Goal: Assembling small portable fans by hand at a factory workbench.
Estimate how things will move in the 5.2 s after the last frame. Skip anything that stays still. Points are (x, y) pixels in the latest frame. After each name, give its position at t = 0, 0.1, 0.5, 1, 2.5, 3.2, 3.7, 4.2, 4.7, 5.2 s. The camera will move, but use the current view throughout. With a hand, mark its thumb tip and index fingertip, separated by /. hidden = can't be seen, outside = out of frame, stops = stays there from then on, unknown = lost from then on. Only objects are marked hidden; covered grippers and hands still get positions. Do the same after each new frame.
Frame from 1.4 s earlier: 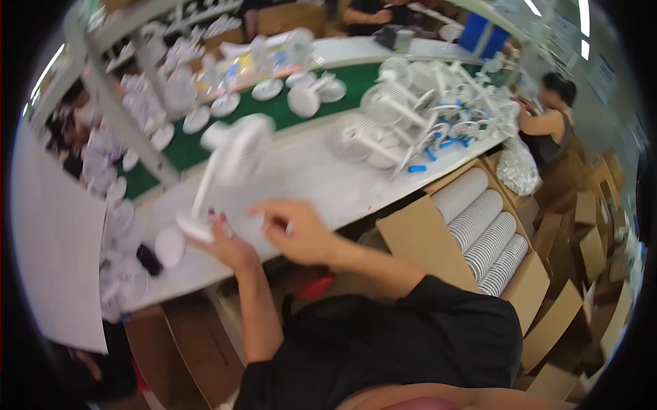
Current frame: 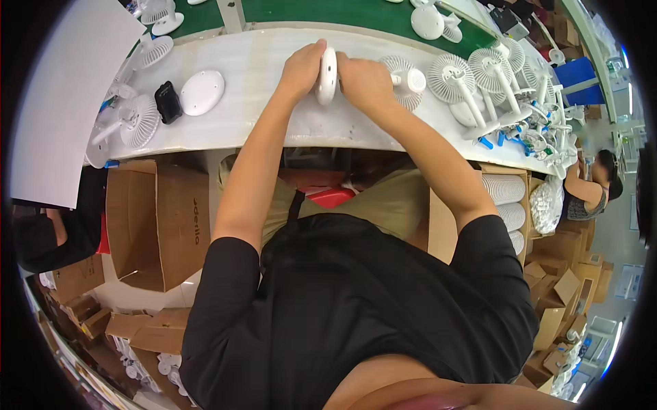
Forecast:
white portable fan: (375, 80) (374, 82) (384, 80) (405, 53) (92, 247) (97, 222) (101, 203) (105, 160) (85, 87) (62, 106)
left hand: (315, 47)/(319, 56) (314, 48)/(319, 59) (272, 53)/(284, 47) (308, 65)/(311, 51) (108, 261)/(111, 249) unknown
right hand: (343, 71)/(346, 69) (342, 72)/(346, 70) (348, 67)/(351, 60) (375, 55)/(376, 46) (291, 120)/(278, 120) (308, 98)/(295, 98) (339, 78)/(327, 77) (371, 38)/(358, 34) (395, 22)/(384, 17) (426, 19)/(414, 18)

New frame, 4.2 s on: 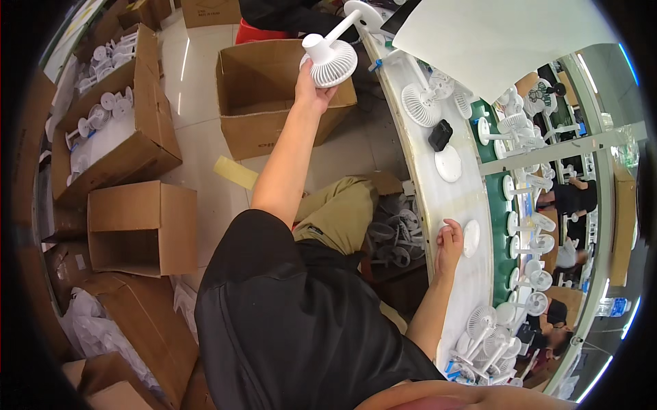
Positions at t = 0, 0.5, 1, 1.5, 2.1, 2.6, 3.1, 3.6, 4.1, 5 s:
white portable fan: (336, 46) (397, 27) (394, 17) (317, 66) (374, 66) (320, 35) (299, 11) stops
round white base cover: (470, 239) (470, 239) (470, 239) (470, 239) (470, 239) (470, 239) (470, 239) (380, 172) (389, 198) (372, 184)
left hand: (308, 59)/(316, 61) (374, 38)/(372, 36) (370, 23)/(375, 21) (287, 92)/(296, 84) (370, 71)/(353, 73) (309, 60)/(298, 52) (342, 162)/(355, 154) (358, 166)/(378, 154) (357, 177)/(373, 164) (329, 153)/(343, 142)
right hand: (443, 229)/(443, 220) (461, 242)/(462, 233) (471, 262)/(469, 253) (436, 251)/(434, 240) (390, 219)/(390, 208) (338, 197)/(338, 187) (369, 219)/(371, 211) (382, 192)/(381, 188) (386, 205)/(386, 200) (360, 186)/(360, 180)

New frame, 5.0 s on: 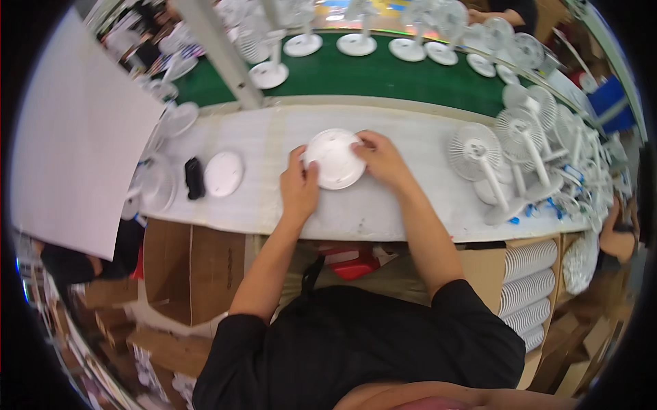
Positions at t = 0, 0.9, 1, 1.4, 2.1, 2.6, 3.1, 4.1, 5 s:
round white base cover: (335, 159) (366, 152) (375, 155) (415, 169) stops
white fan with blue battery: (263, 49) (263, 49) (263, 49) (263, 49) (345, 43) (371, 58) (307, 20) (233, 54) hidden
left hand: (312, 167)/(306, 150) (337, 165)/(339, 157) (342, 166)/(345, 161) (358, 179)/(359, 178) (366, 167)/(366, 165) (357, 155)/(358, 151) (366, 172)/(367, 167) (379, 177)/(378, 175) (379, 185)/(382, 173)
right hand: (354, 149)/(349, 146) (383, 139)/(379, 134) (393, 140)/(390, 136) (407, 82)/(407, 69) (363, 30)/(355, 37) (388, 47)/(378, 49) (315, 36)/(321, 34) (308, 58)/(304, 62) (454, 181)/(461, 166)

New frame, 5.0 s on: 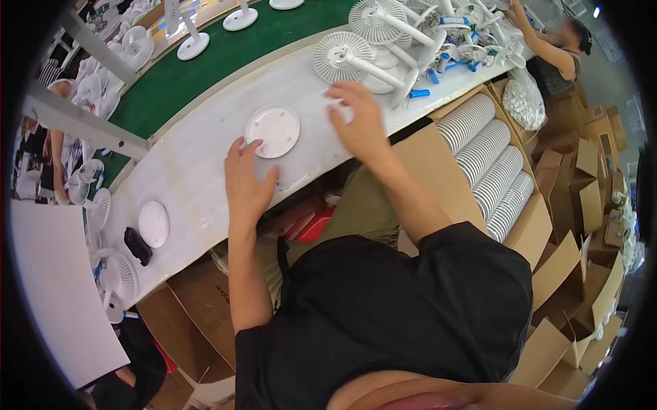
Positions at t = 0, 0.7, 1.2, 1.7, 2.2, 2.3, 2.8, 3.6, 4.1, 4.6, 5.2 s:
round white base cover: (273, 131) (273, 131) (273, 131) (273, 131) hidden hidden hidden (293, 108) (308, 120) (258, 137) (269, 172)
white fan with blue battery: (364, 66) (265, 118) (218, 186) (223, 176) (233, 167) (233, 167) (233, 165) (217, 171) (217, 174) (206, 135) (209, 152)
blue cylindrical battery: (419, 93) (320, 158) (266, 201) (277, 181) (261, 175) (258, 170) (234, 163) (216, 175) (218, 185) hidden hidden
left hand: (265, 165)/(261, 153) (300, 167)/(264, 126) (219, 200)/(190, 183) (218, 185)/(210, 176) (232, 183)/(224, 175) (232, 181)/(225, 174) (234, 177)/(223, 173) (205, 181)/(197, 170) (203, 190)/(176, 175) (217, 175)/(188, 156) (244, 228)/(207, 199)
right hand: (327, 114)/(325, 96) (286, 99)/(270, 87) (241, 159)/(229, 139) (284, 178)/(276, 147) (275, 167)/(265, 160) (265, 155)/(258, 148) (252, 132)/(256, 121) (299, 109)/(297, 88) (320, 125)/(335, 104) (286, 128)/(270, 75) (284, 171)/(262, 115)

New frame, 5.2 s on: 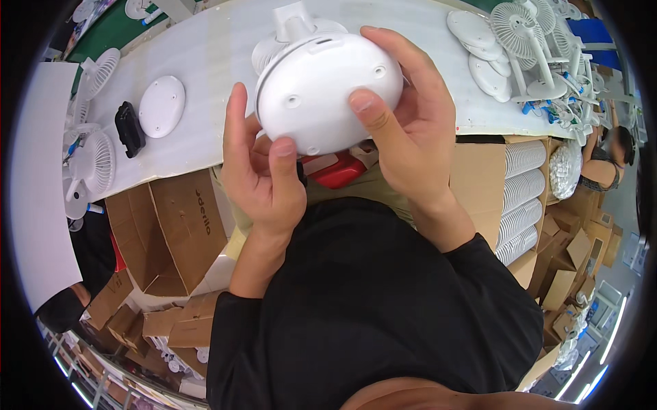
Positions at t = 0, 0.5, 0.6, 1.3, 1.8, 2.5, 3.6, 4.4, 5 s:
round white base cover: (331, 95) (328, 134) (328, 137) (322, 146) (285, 145) (285, 187) (312, 240) (323, 39) outside
white fan with blue battery: (303, 46) (314, 66) (315, 71) (313, 89) (332, 103) (348, 121) (389, 179) (367, 10) outside
left hand: (277, 136)/(248, 92) (279, 171)/(243, 110) (278, 175)/(242, 115) (285, 175)/(265, 131) (174, 106)/(242, 90) (166, 108)/(253, 102) (195, 118)/(303, 87) (233, 75)/(258, 76) (274, 82)/(273, 83)
right hand: (352, 101)/(361, 43) (350, 156)/(371, 84) (352, 160)/(370, 93) (323, 174)/(317, 105) (311, 145)/(296, 94) (286, 174)/(254, 103) (312, 211)/(305, 65) (327, 66)/(312, 25) outside

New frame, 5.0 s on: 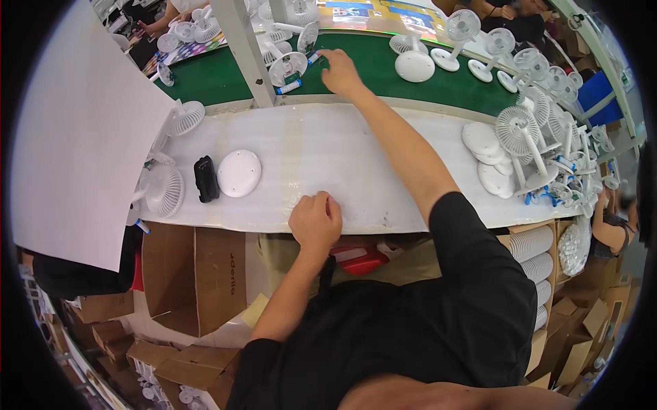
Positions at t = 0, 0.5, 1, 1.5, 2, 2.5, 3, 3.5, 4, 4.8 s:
white fan with blue battery: (291, 39) (291, 39) (291, 39) (291, 39) (217, 62) hidden hidden hidden hidden hidden
white fan with blue battery: (282, 64) (295, 53) (353, 179) (332, 209) (342, 226) (370, 195) (376, 214) (371, 213) (382, 198) (354, 169)
blue cylindrical battery: (289, 87) (319, 82) (363, 234) (321, 264) (342, 257) (366, 248) (380, 255) (374, 254) (395, 237) (349, 164)
left hand: (329, 202)/(328, 202) (328, 206)/(328, 206) (358, 199)/(340, 171) (325, 233)/(310, 237) (329, 258)/(314, 255) (355, 210)/(355, 202) (365, 208)/(362, 200) (347, 200)/(347, 192) (346, 192)/(351, 181) (324, 173)/(326, 165)
right hand: (330, 71)/(324, 53) (308, 57)/(301, 48) (373, 187)/(371, 163) (354, 62)/(349, 63) (257, 37)/(253, 47) (421, 169)/(410, 143) (391, 210)/(383, 198) (372, 179)/(360, 171) (425, 225)/(433, 209) (374, 179)/(375, 164)

